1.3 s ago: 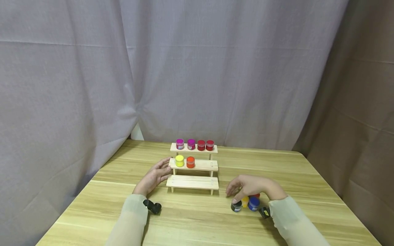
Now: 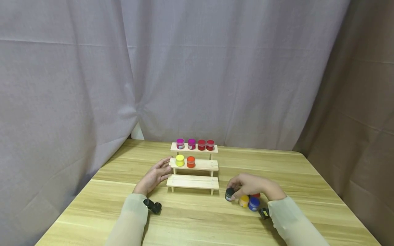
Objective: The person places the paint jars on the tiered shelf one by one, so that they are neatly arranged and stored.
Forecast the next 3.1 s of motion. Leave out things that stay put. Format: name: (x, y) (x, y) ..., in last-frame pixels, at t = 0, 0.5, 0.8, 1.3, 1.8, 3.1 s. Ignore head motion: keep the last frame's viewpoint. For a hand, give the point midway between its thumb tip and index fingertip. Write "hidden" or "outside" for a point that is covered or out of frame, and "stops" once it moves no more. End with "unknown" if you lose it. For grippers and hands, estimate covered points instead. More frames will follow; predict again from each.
black paint jar: (230, 195) (228, 194) (229, 193) (228, 186) (225, 178) (208, 169)
right hand: (236, 194) (235, 194) (234, 193) (233, 186) (230, 179) (215, 170)

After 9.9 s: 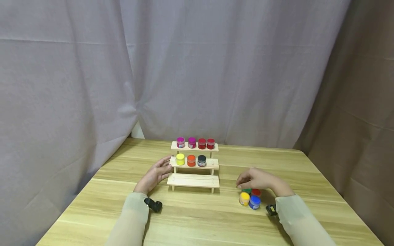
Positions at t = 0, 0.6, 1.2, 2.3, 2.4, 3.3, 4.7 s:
green paint jar: (246, 191) (246, 188) (243, 186) (239, 182) (238, 180) (228, 165) (212, 162)
right hand: (244, 185) (251, 187) (249, 186) (245, 180) (244, 179) (233, 166) (219, 163)

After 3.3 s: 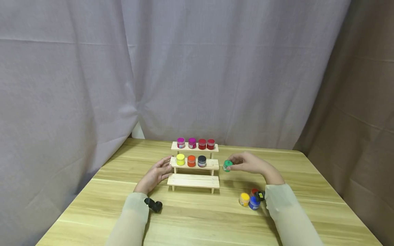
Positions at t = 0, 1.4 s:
green paint jar: (228, 165) (212, 163)
right hand: (233, 167) (219, 163)

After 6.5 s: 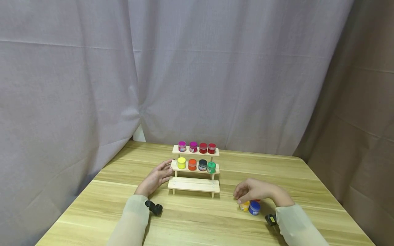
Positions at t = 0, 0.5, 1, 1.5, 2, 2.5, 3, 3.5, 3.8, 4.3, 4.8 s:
golden yellow paint jar: (244, 205) (243, 203) (242, 201) (239, 198) (239, 196) (238, 196) (237, 191) (230, 188) (224, 186) (206, 186) (193, 187)
right hand: (243, 199) (246, 201) (247, 199) (245, 197) (244, 196) (244, 195) (243, 191) (235, 188) (230, 186) (212, 186) (198, 188)

